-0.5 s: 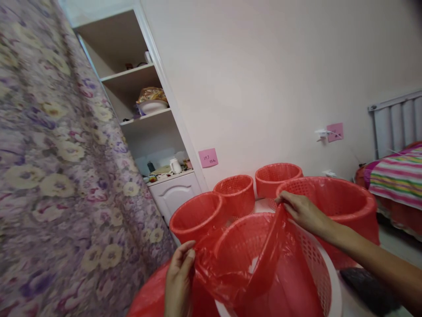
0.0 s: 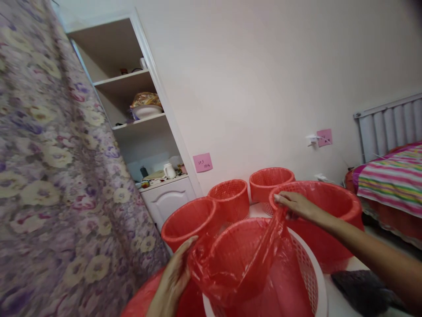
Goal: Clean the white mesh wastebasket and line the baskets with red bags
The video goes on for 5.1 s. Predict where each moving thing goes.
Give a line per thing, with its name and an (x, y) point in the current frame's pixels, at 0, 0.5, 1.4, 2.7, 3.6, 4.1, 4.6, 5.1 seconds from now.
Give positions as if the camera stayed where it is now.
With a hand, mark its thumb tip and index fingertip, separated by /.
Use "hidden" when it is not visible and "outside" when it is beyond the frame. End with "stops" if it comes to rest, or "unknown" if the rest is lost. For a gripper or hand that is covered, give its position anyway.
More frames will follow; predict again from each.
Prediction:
red plastic bag with white waste: (251, 269) (250, 264) (248, 253) (249, 257) (239, 248) (252, 252) (258, 257) (269, 262)
left hand: (197, 242)/(197, 237) (197, 220)/(193, 216) (187, 241)/(179, 229) (160, 265)/(161, 263) unknown
right hand: (275, 198)/(280, 206) (274, 196)/(270, 195) (278, 220)/(268, 208) (315, 214)/(310, 209) (301, 220)/(281, 190) (284, 213)/(278, 208) (285, 235)/(279, 229) (282, 221)/(279, 209)

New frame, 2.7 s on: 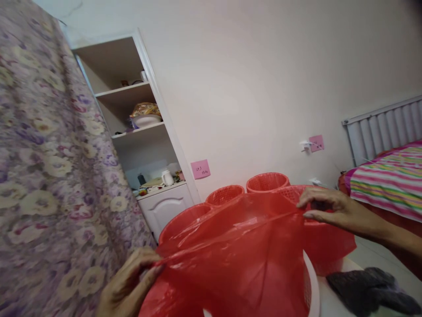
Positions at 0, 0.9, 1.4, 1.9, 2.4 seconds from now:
red plastic bag with white waste: (244, 257) (236, 251) (248, 254) (253, 259) (263, 263)
right hand: (302, 215)/(298, 211) (291, 222)/(274, 194) (277, 216)/(271, 211) (278, 237)/(273, 231) (274, 223)/(271, 212)

